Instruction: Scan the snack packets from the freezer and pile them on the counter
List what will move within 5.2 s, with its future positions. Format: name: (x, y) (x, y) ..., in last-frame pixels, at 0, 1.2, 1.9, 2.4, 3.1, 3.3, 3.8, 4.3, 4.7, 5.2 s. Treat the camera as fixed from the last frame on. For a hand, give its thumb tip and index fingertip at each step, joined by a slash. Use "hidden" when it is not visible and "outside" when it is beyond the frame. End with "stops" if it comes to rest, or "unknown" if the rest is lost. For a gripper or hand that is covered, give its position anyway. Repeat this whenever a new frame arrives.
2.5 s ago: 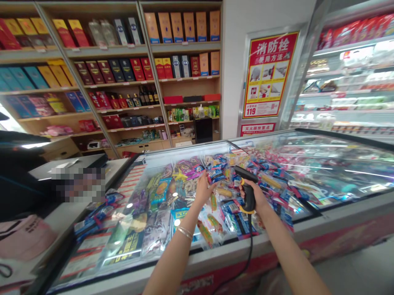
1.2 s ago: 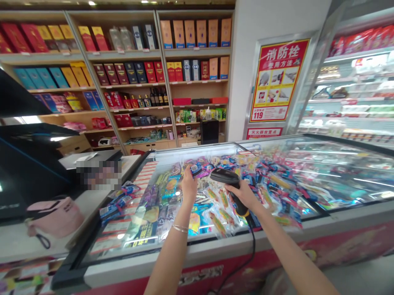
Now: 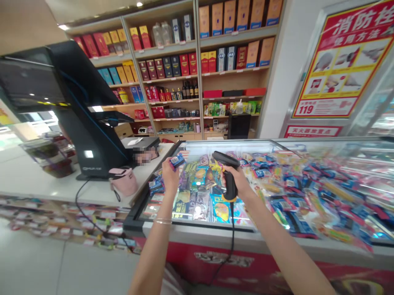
black and yellow barcode scanner: (228, 174) (193, 186) (230, 173) (307, 178) (314, 188) (313, 190) (299, 181) (291, 177) (288, 177) (281, 164)
blue and pink snack packet: (177, 161) (160, 175) (164, 175) stops
yellow snack in clear wrapper: hidden hidden hidden hidden (238, 186) (237, 178) (238, 162) (236, 161) (236, 162) (218, 155)
left hand: (176, 167)/(172, 157) (162, 179)/(156, 174) (184, 170)/(180, 163) (249, 181)/(250, 169) (244, 182)/(237, 180) (238, 175)/(231, 174) (240, 169)/(234, 171) (239, 169)/(237, 173) (239, 169)/(237, 173) (219, 160)/(212, 150)
right hand: (223, 167)/(223, 171) (190, 180)/(190, 185) (226, 165)/(226, 170) (305, 171)/(303, 173) (312, 181)/(308, 183) (313, 181)/(305, 183) (293, 172)/(289, 177) (286, 171)/(282, 174) (284, 172)/(279, 173) (277, 157)/(271, 158)

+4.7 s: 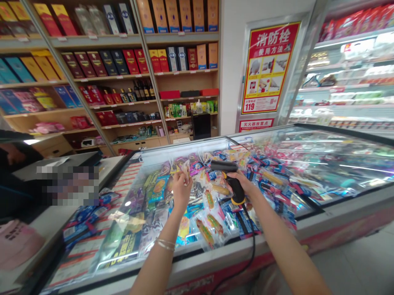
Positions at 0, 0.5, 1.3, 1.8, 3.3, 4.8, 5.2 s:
black and yellow barcode scanner: (231, 179) (216, 172) (140, 209) (142, 209) (256, 174) (250, 180) (250, 180)
yellow snack in clear wrapper: (185, 172) (161, 170) (103, 194) (105, 196) (107, 192) stops
yellow snack in clear wrapper: (220, 189) (220, 189) (220, 189) (220, 189) (220, 189) (210, 170) (210, 169)
left hand: (190, 178)/(187, 184) (163, 175)/(153, 164) (102, 192)/(100, 189) (102, 195)/(102, 194) (220, 191)/(215, 179) (211, 177)/(208, 166) (209, 176)/(208, 166)
right hand: (227, 175)/(224, 176) (212, 165)/(208, 166) (136, 201)/(134, 206) (138, 201)/(135, 207) (255, 168)/(252, 169) (248, 176)/(243, 178) (247, 176)/(242, 178)

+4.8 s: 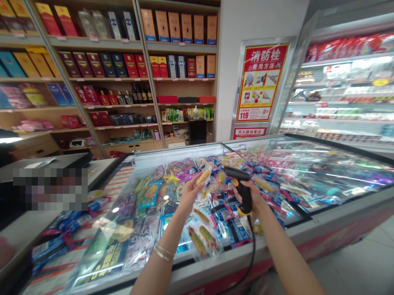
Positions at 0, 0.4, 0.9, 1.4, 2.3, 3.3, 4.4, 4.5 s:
black and yellow barcode scanner: (243, 187) (242, 187) (245, 175) (145, 195) (125, 217) (138, 192) (237, 181) (237, 182)
yellow snack in clear wrapper: (204, 175) (204, 174) (171, 174) (93, 186) (86, 200) (84, 195) (74, 207) (74, 207)
left hand: (205, 183)/(202, 172) (203, 182)/(202, 172) (170, 177)/(171, 167) (91, 189)/(86, 183) (79, 205)/(73, 206) (86, 197)/(88, 190) (210, 189)/(210, 177) (210, 190)/(209, 176)
right hand: (240, 182)/(236, 184) (239, 182)/(235, 184) (246, 170)/(237, 172) (143, 189)/(139, 193) (125, 207)/(120, 214) (134, 184)/(132, 189) (238, 177)/(231, 177) (238, 177)/(231, 178)

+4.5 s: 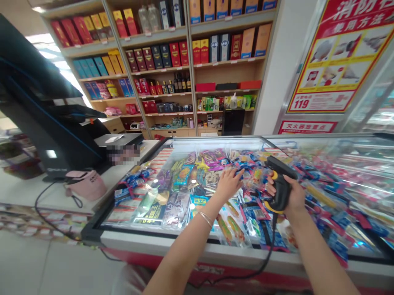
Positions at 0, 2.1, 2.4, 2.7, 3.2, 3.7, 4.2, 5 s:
black and yellow barcode scanner: (281, 181) (268, 191) (281, 182) (240, 174) (178, 177) (174, 189) (177, 181) (288, 176)
blue and pink snack packet: (241, 168) (220, 160) (219, 160) (181, 159) (131, 174) (133, 178) stops
left hand: (243, 183)/(243, 169) (217, 165)/(215, 150) (215, 166)/(213, 152) (180, 165)/(176, 152) (130, 177)/(122, 171) (133, 181)/(126, 174) (133, 179)/(127, 175) (227, 167)/(224, 157)
right hand: (282, 176)/(272, 175) (265, 182)/(262, 185) (276, 173)/(270, 177) (237, 164)/(231, 167) (176, 171)/(174, 176) (173, 182)/(170, 186) (179, 173)/(175, 177) (289, 169)/(282, 170)

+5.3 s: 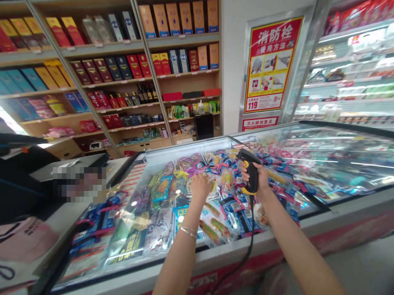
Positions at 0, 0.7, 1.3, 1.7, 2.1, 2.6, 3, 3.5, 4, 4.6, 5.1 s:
black and yellow barcode scanner: (251, 170) (244, 181) (244, 181) (247, 178) (230, 169) (140, 202) (142, 210) (151, 195) (229, 162) (243, 166) (243, 168)
yellow snack in clear wrapper: (212, 186) (207, 168) (206, 169) (207, 170) (154, 166) (89, 205) (90, 210) (93, 213) (96, 215) stops
left hand: (210, 181)/(202, 178) (207, 173)/(205, 171) (207, 173)/(204, 171) (208, 174)/(206, 171) (158, 169)/(153, 170) (95, 205)/(75, 202) (106, 210)/(101, 204) (102, 206)/(100, 200) (182, 175)/(180, 167) (206, 182)/(201, 172) (204, 182)/(206, 176)
right hand: (251, 164)/(246, 166) (242, 174)/(237, 176) (242, 174)/(237, 177) (245, 171)/(239, 172) (229, 162)/(224, 165) (139, 193)/(134, 198) (141, 201)/(135, 208) (151, 186)/(146, 191) (227, 156)/(222, 158) (242, 161)/(237, 163) (241, 163)/(237, 165)

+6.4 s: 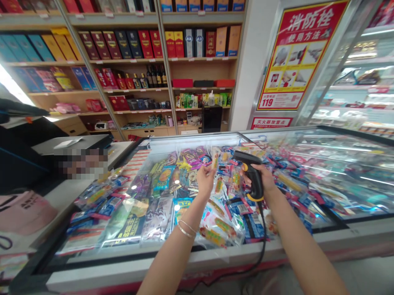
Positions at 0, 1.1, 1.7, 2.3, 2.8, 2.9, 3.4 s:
black and yellow barcode scanner: (253, 172) (255, 172) (217, 169) (137, 194) (139, 194) (139, 195) (164, 178)
yellow snack in clear wrapper: (215, 160) (213, 161) (157, 176) (68, 199) (71, 200) (71, 199) (63, 208)
right hand: (252, 165)/(246, 169) (253, 165)/(248, 168) (216, 159)/(208, 164) (138, 183)/(133, 189) (140, 185)/(135, 191) (141, 185)/(135, 192) (165, 172)/(159, 175)

